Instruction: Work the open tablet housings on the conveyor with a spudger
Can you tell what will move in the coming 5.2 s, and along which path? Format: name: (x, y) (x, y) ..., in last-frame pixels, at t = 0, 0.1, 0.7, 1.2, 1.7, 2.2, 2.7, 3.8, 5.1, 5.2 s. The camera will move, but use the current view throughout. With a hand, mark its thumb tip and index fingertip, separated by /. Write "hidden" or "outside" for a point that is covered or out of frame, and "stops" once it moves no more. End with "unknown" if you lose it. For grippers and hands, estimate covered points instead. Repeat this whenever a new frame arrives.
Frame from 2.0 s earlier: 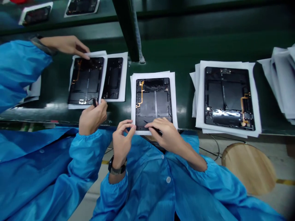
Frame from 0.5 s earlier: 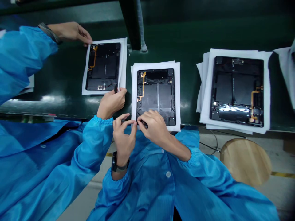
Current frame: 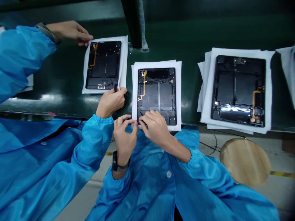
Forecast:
black spudger tool: (144, 122) (144, 122) (144, 120) (160, 118) (167, 115) (165, 115) (164, 114) (162, 114) (151, 117) (151, 117)
left hand: (135, 122)/(136, 123) (136, 122)/(136, 123) (134, 121)/(136, 123) (135, 120)/(135, 122) (139, 120)/(137, 124) (139, 120)/(137, 123) (139, 119)/(137, 122) (146, 131)/(144, 121) stops
right hand: (140, 121)/(140, 123) (140, 120)/(140, 123) (141, 120)/(140, 123) (155, 115)/(151, 119) (161, 113)/(158, 115) (159, 112)/(156, 114) (157, 111)/(154, 114) (157, 112)/(154, 112) (147, 120)/(144, 122) (147, 120)/(143, 122)

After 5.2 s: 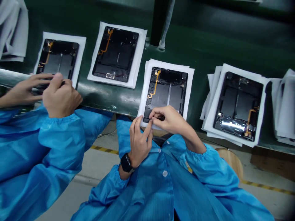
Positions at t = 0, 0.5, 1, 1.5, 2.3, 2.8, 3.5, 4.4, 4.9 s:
black spudger tool: (159, 117) (162, 119) (167, 119) (171, 119) (173, 119) (171, 118) (171, 118) (170, 120) (172, 119)
left hand: (150, 131)/(153, 120) (145, 129)/(147, 118) (145, 128)/(150, 118) (151, 129)/(157, 120) (149, 129)/(156, 120) (148, 128)/(156, 120) (148, 128)/(155, 120) (148, 129)/(156, 120) (146, 130)/(152, 120)
right hand: (154, 119)/(151, 121) (157, 121)/(155, 123) (163, 122)/(160, 124) (164, 122)/(162, 124) stops

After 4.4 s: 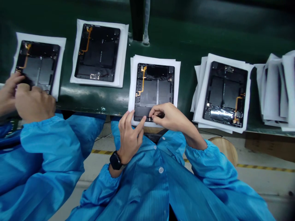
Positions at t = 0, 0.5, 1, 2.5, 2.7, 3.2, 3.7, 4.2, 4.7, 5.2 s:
black spudger tool: (160, 115) (162, 114) (157, 114) (157, 114) (159, 114) (161, 114) (162, 112) (163, 109) (158, 114) (158, 113)
right hand: (154, 118)/(151, 119) (156, 118)/(152, 120) (152, 116)/(148, 119) (152, 117)/(151, 121) (153, 117)/(151, 121) (155, 117)/(151, 120) (155, 116)/(151, 112) (156, 108)/(153, 114) (151, 114)/(150, 118) (151, 114)/(149, 118)

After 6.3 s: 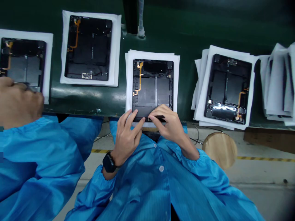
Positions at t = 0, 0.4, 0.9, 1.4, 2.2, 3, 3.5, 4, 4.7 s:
black spudger tool: (158, 117) (157, 118) (158, 122) (157, 123) (161, 122) (158, 121) (161, 120) (161, 119) (157, 120)
left hand: (138, 128)/(146, 119) (138, 128)/(146, 119) (138, 127)/(147, 119) (139, 128)/(149, 119) (143, 131)/(151, 118) (142, 133)/(149, 120) (144, 130)/(150, 118) (144, 130)/(150, 118) (141, 129)/(147, 119)

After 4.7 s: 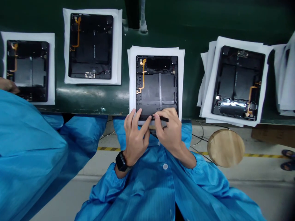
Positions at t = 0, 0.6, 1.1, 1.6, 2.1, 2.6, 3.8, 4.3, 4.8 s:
black spudger tool: (162, 118) (161, 119) (191, 116) (183, 114) (194, 115) (188, 114) (178, 112) stops
left hand: (145, 128)/(152, 117) (144, 128)/(153, 118) (143, 128)/(150, 115) (144, 129)/(153, 118) (160, 124)/(169, 116) (162, 128)/(169, 116) stops
right hand: (157, 115)/(153, 118) (157, 116)/(153, 119) (181, 112)/(176, 115) (176, 112)/(172, 117) (186, 111)/(180, 116) (181, 111)/(176, 116) (170, 111)/(168, 116) stops

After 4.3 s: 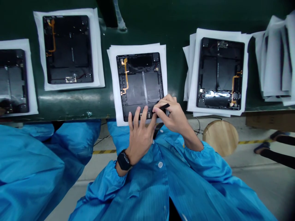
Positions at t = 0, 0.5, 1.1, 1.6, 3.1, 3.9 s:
black spudger tool: (162, 108) (163, 108) (163, 108) (163, 108) (168, 103) (169, 105)
right hand: (154, 108)/(154, 114) (154, 108)/(153, 113) (155, 108)/(154, 114) (157, 107)/(156, 114) (160, 104)/(159, 109) (161, 104)/(160, 110)

